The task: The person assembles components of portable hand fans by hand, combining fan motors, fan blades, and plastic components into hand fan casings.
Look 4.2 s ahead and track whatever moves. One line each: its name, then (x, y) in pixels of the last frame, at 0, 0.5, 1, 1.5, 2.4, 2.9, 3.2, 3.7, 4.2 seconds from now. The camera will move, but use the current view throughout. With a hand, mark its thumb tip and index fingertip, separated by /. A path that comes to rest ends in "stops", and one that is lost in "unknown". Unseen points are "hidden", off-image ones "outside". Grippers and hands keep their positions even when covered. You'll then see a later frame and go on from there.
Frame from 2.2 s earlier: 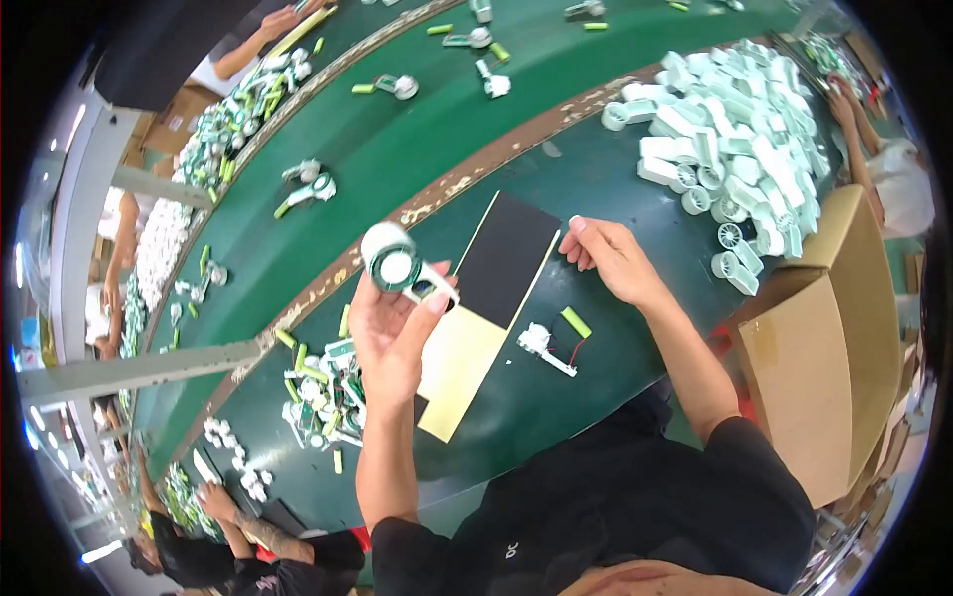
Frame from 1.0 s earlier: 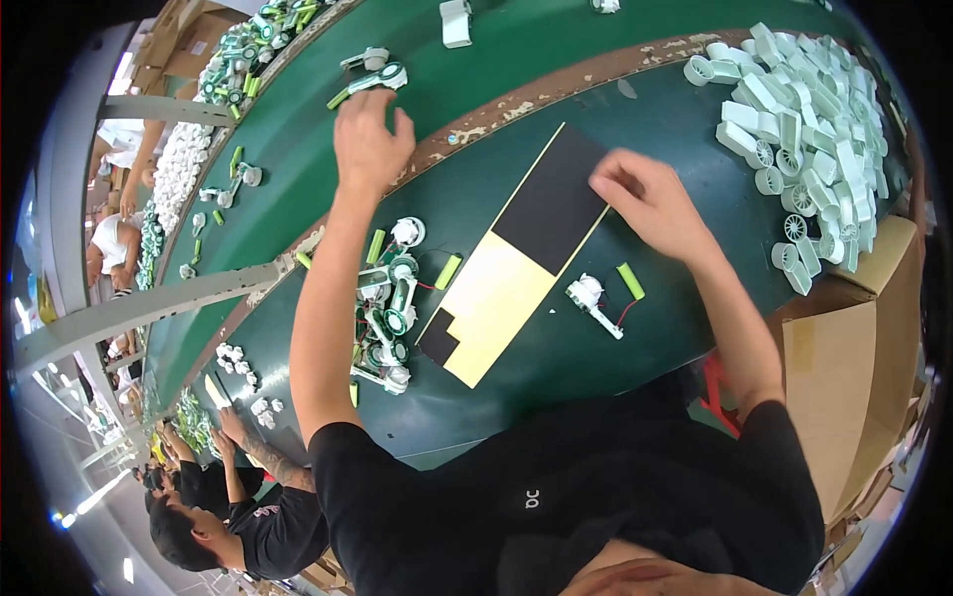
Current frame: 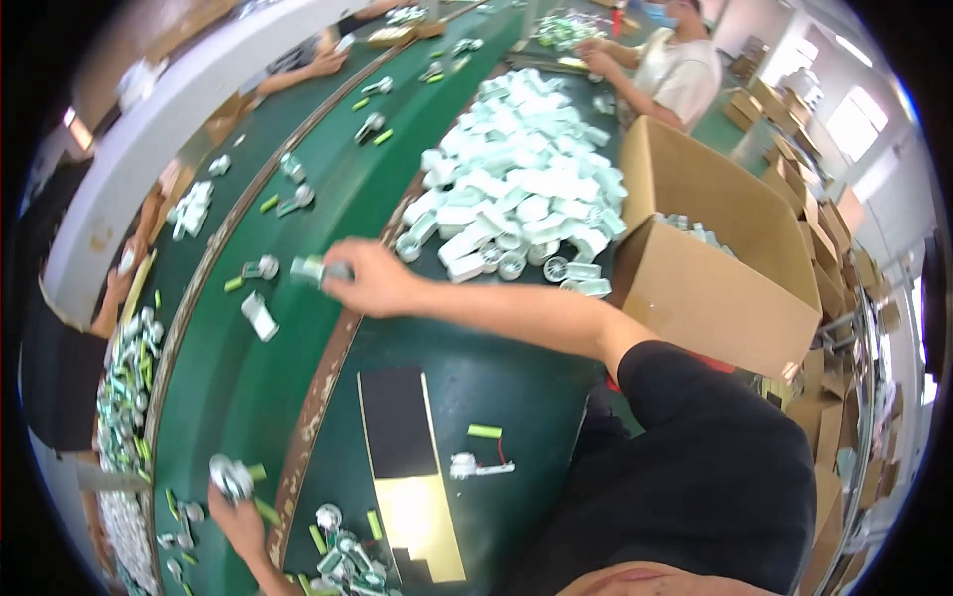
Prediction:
bunch of fan motor assemblies with batteries: (234, 480) (320, 559) (335, 557) hidden hidden hidden hidden hidden hidden
fan motor assembly with green battery: (319, 270) (502, 395) (552, 357) (564, 340) (558, 354) (526, 354) (534, 399) (550, 448) (510, 432)
mint fan casing with round grille: hidden hidden hidden hidden (458, 375) (418, 493) (425, 459) (493, 453) (492, 463)
left hand: (235, 482)/(225, 470) (328, 576)/(296, 560) (335, 574)/(306, 558) (483, 292)/(472, 283) (467, 399)/(430, 378) (389, 509)/(375, 467) (392, 469)/(415, 442) (459, 447)/(492, 429) (464, 461)/(497, 438)
right hand: (328, 287)/(329, 272) (484, 379)/(461, 377) (516, 375)/(513, 351) (525, 362)/(522, 333) (538, 356)/(528, 329) (531, 341)/(513, 313) (549, 372)/(524, 336) (563, 418)/(523, 408) (532, 391)/(484, 389)

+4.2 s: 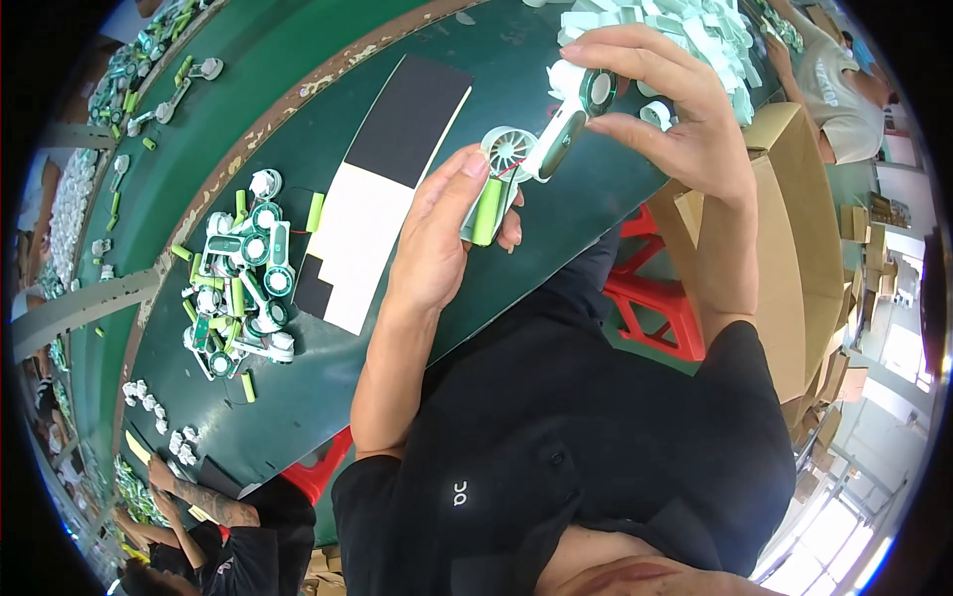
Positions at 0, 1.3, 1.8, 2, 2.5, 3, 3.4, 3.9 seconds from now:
fan motor assembly with green battery: (570, 113) (434, 98) (262, 198) (295, 206) (292, 199) (326, 231) (321, 231) (347, 202)
mint fan casing with round grille: (497, 179) (350, 152) (226, 222) (264, 228) (271, 223) (291, 243) (292, 242) (316, 221)
small black foam pad: (317, 295) (317, 295) (317, 295) (317, 295) (317, 295) (319, 302) (320, 308) (340, 273)
left hand: (473, 148)/(519, 160) (361, 200)/(335, 103) (246, 263)/(218, 183) (280, 269)/(246, 194) (285, 263)/(250, 194) (301, 278)/(266, 211) (303, 283)/(266, 211) (329, 272)/(286, 182)
right hand: (601, 124)/(568, 61) (495, 104)/(468, 42) (345, 302)/(340, 278) (368, 299)/(358, 282) (336, 303)/(330, 273) (330, 307)/(332, 292) (338, 317)/(346, 302) (385, 258)/(392, 245)

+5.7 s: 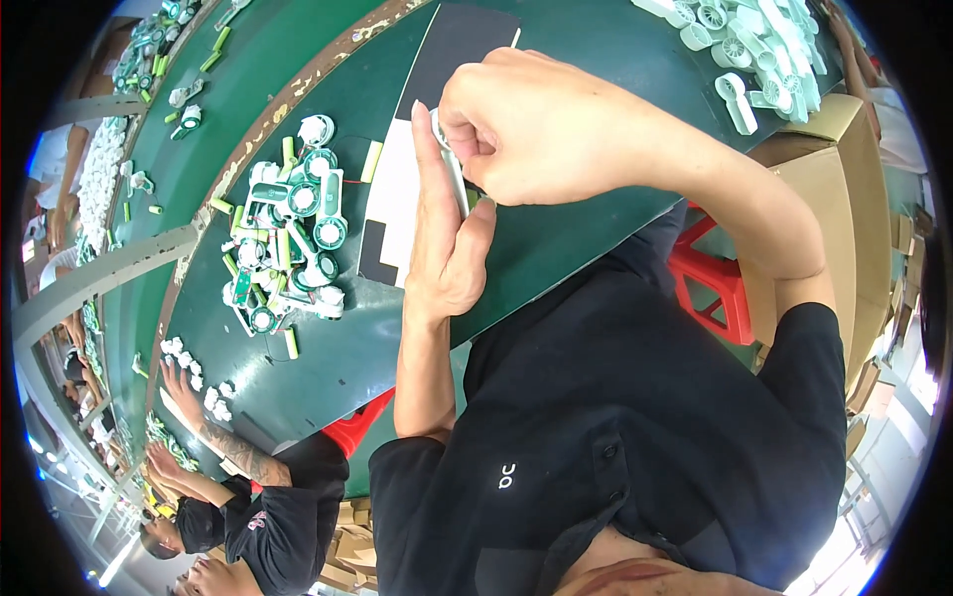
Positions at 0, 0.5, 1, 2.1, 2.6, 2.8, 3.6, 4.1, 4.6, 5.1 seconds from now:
fan motor assembly with green battery: hidden hidden hidden (489, 149) (495, 172) (516, 141) (510, 150) (514, 157) (550, 193) (558, 175)
mint fan casing with round grille: (451, 156) (440, 140) (430, 149) (435, 156) (444, 169) (438, 169) (461, 150) (481, 146) (532, 178) (536, 165)
small black foam pad: (475, 183) (453, 181) hidden hidden hidden hidden hidden hidden hidden hidden
left hand: (481, 203)/(414, 116) (466, 176)/(408, 119) (445, 171)/(395, 111) (450, 173)/(387, 112) (454, 182)/(405, 115) (448, 180)/(399, 116) (467, 185)/(418, 110) (488, 178)/(433, 95) (524, 181)/(509, 128) (540, 190)/(541, 163)
right hand: (493, 156)/(500, 151) (463, 162)/(457, 158) (449, 167)/(437, 166) (528, 142)/(511, 124) (494, 128)/(477, 178) (522, 140)/(508, 110) (510, 165)/(516, 115) (515, 165)/(501, 115) (536, 87)/(522, 123) (540, 85)/(551, 112)

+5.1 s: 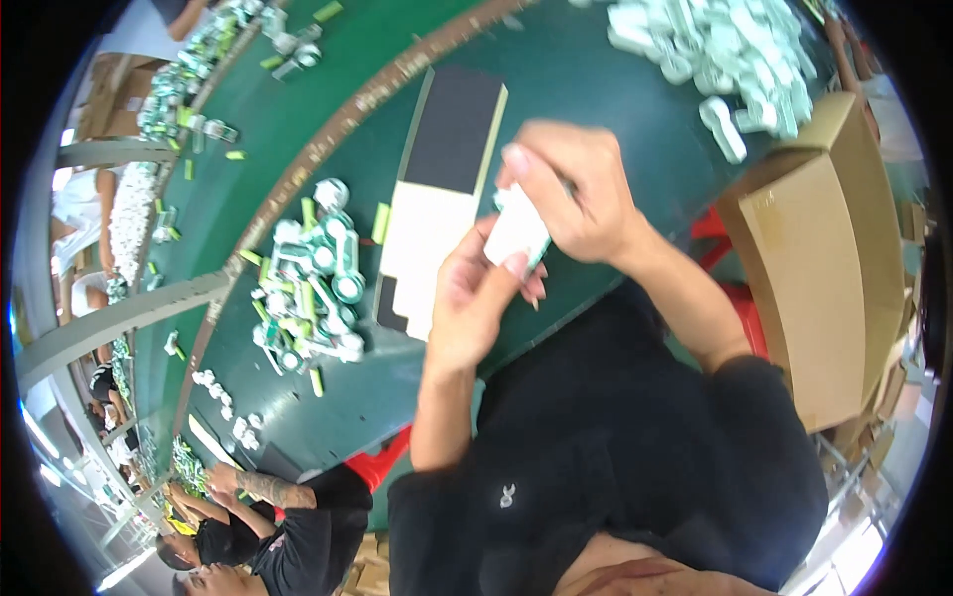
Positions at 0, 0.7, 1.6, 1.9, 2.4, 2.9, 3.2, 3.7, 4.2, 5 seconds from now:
fan motor assembly with green battery: (536, 238) (529, 249) (402, 207) (335, 158) (394, 114) (404, 99) (337, 73) (342, 48) (370, 15) (370, 15)
mint fan casing with round grille: (515, 231) (513, 244) (404, 199) (332, 151) (380, 108) (384, 105) (324, 80) (335, 49) (367, 16) (367, 16)
fan motor assembly with green battery: (529, 216) (529, 216) (529, 216) (529, 216) (529, 216) (529, 216) (529, 216) (529, 216) (529, 216) (581, 198)
left hand: (523, 252)/(526, 224) (528, 277)/(495, 230) (424, 232)/(418, 200) (357, 173)/(344, 151) (400, 129)/(381, 101) (399, 126)/(370, 101) (338, 82)/(315, 89) (354, 52)/(314, 57) (401, 234)/(385, 215) (566, 14)/outside
right hand: (508, 162)/(523, 182) (524, 173)/(526, 197) (617, 125)/(600, 137) (631, 148)/(621, 159) (621, 154)/(619, 165) (634, 152)/(631, 161) (604, 149)/(606, 156) (581, 169)/(585, 155) (568, 198)/(567, 182) (578, 204)/(567, 183)

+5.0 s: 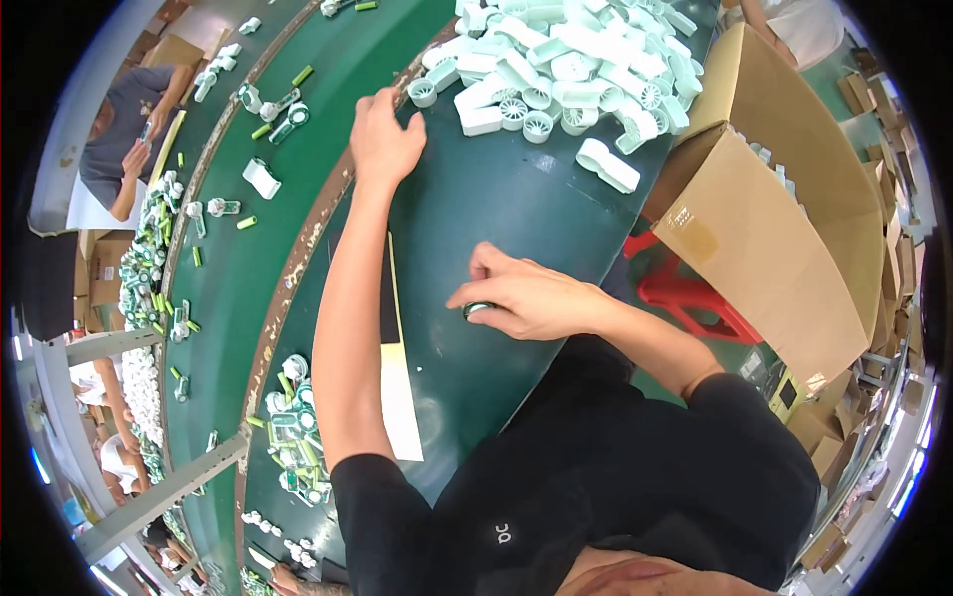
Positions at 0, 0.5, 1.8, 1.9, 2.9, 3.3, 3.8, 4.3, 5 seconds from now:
fan motor assembly with green battery: (481, 311) (522, 265) (497, 291) (500, 308) (476, 376) (461, 316) (463, 346) (443, 336) (402, 368)
mint fan casing with round grille: (432, 83) (349, 137) (389, 355) (399, 348) (412, 350) (406, 363) (410, 350) (432, 359) (379, 399)
left hand: (419, 117)/(395, 95) (367, 165)/(342, 149) (383, 343)/(401, 327) (382, 340)/(409, 326) (382, 359)/(416, 309) (376, 384)/(403, 315) (424, 356)/(374, 310) (452, 405)/(401, 304) (410, 424)/(348, 363)
right hand: (480, 319)/(464, 304) (515, 270)/(513, 250) (533, 302)/(482, 242) (531, 317)/(475, 257) (485, 378)/(480, 362) (465, 306)/(483, 315) (480, 389)/(473, 334) (456, 363)/(448, 319) (437, 373)/(415, 346)

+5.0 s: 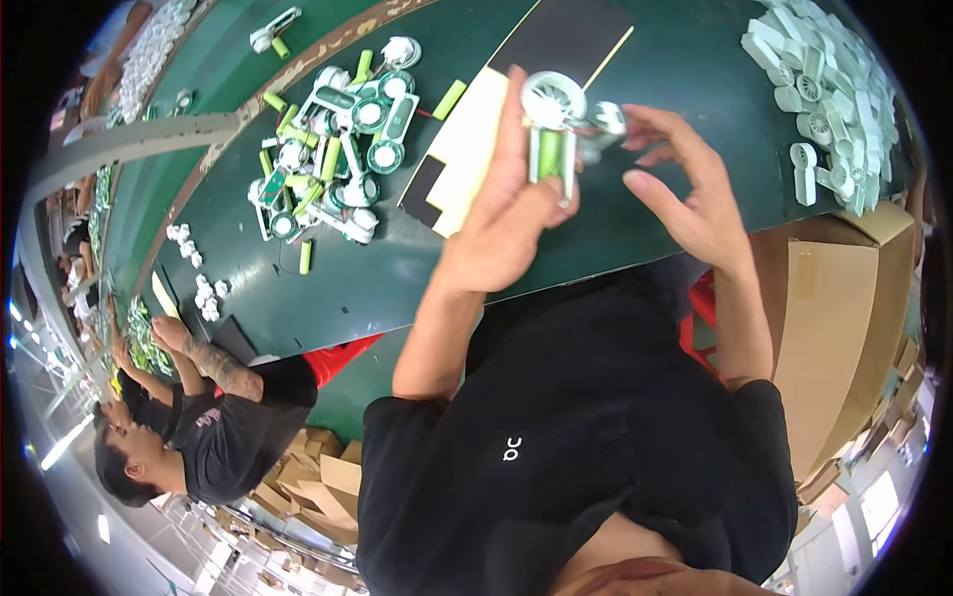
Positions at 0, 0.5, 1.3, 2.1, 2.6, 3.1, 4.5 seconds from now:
fan motor assembly with green battery: (600, 127) (454, 70) (481, 117) (533, 145) (575, 171) (587, 172) (603, 151)
mint fan casing with round grille: (552, 131) (413, 83) (444, 107) (557, 114) (557, 114) (554, 112) (562, 123)
small black foam pad: (426, 213) (426, 213) (483, 230) (576, 160) (573, 157) (570, 150) hidden
left hand: (557, 190)/(520, 74) (420, 124)/(385, 27) (451, 149)/(438, 67) (558, 180)/(522, 52) (566, 182)/(523, 62) (562, 173)/(523, 73) (573, 161)/(524, 53)
right hand: (628, 165)/(628, 121) (435, 224)/(437, 201) (489, 237)/(503, 225) (605, 149)/(619, 145) (587, 145)/(586, 149) (569, 138)/(562, 133) (625, 117)/(587, 147)

